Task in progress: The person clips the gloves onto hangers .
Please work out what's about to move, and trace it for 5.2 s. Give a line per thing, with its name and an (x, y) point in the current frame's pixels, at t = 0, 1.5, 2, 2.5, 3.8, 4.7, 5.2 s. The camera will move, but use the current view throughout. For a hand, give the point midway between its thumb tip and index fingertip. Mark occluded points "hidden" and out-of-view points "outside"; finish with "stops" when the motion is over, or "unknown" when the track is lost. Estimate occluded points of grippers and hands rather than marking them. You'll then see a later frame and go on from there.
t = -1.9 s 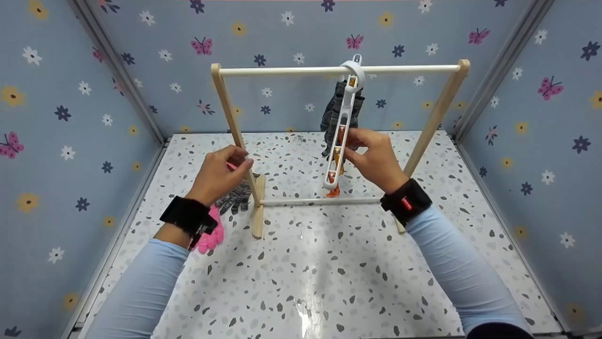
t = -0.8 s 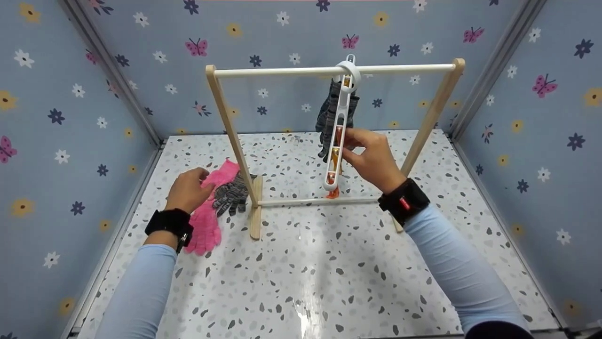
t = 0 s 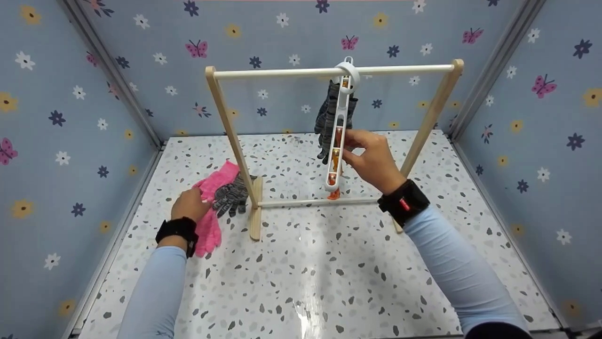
pink glove: (207, 230) (209, 230) (208, 230) (204, 229) (218, 211) (239, 204) (248, 201)
left hand: (201, 194) (200, 210) (198, 210) (195, 210) (211, 189) (231, 186) (241, 184)
right hand: (330, 138) (331, 139) (331, 139) (331, 139) (335, 139) (338, 134) (341, 132)

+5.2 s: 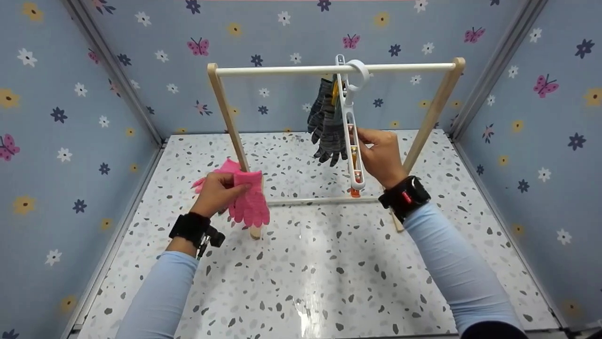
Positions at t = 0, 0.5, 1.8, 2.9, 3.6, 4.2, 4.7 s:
pink glove: (249, 198) (267, 190) (304, 182) (326, 183) (333, 180) stops
left hand: (242, 181) (258, 175) (297, 165) (321, 164) (328, 161) stops

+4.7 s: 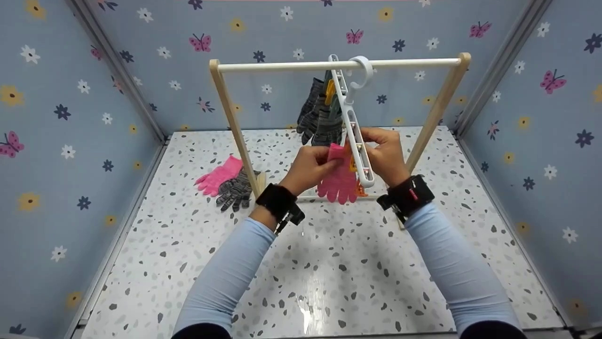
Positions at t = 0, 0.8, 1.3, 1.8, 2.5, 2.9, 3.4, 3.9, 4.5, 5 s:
left hand: (335, 157) (330, 162) (330, 164) (325, 165) (331, 163) (328, 161) (326, 162) (314, 161) (300, 160) (286, 158)
right hand: (343, 135) (342, 136) (343, 135) (340, 143) (325, 158) (326, 156) (328, 156) (329, 156) (332, 157) (334, 156)

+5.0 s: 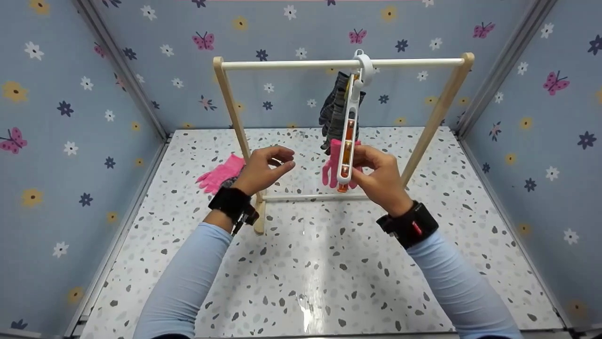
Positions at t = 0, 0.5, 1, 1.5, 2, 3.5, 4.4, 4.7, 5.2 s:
gray striped glove: (229, 183) (229, 183) (229, 183) (229, 183) (229, 183) (229, 183) (246, 184) stops
left hand: (288, 156) (274, 153) (263, 156) (250, 162) (244, 166) (240, 179) (241, 185) (239, 189) (238, 199)

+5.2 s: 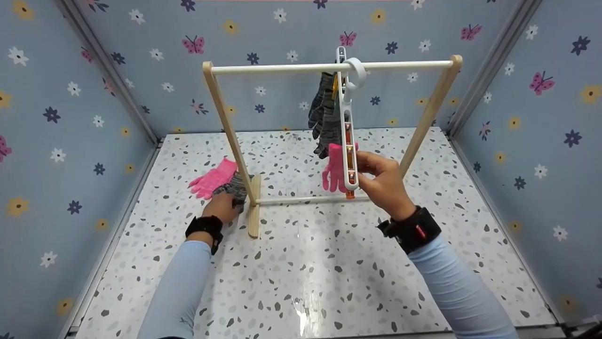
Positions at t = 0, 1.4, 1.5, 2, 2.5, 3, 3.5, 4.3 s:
gray striped glove: (234, 191) (226, 211) stops
left hand: (232, 203) (214, 215) (214, 209) (221, 201) (221, 206) (222, 211) (224, 207) (224, 203)

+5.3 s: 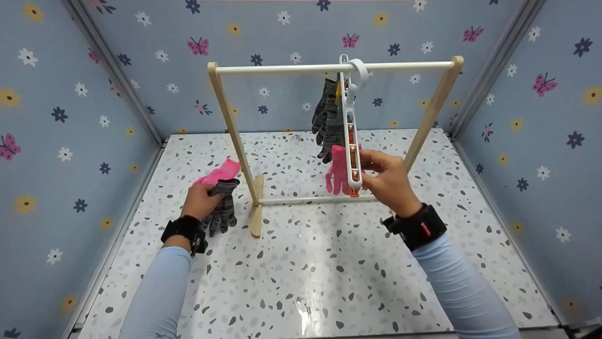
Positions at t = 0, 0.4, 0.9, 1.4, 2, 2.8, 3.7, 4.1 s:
gray striped glove: (222, 205) (220, 198) (223, 192) (223, 189) (223, 188) (233, 191) (250, 189) (259, 189)
left hand: (211, 192) (211, 186) (210, 182) (210, 181) (210, 180) (224, 179) (241, 176) (251, 176)

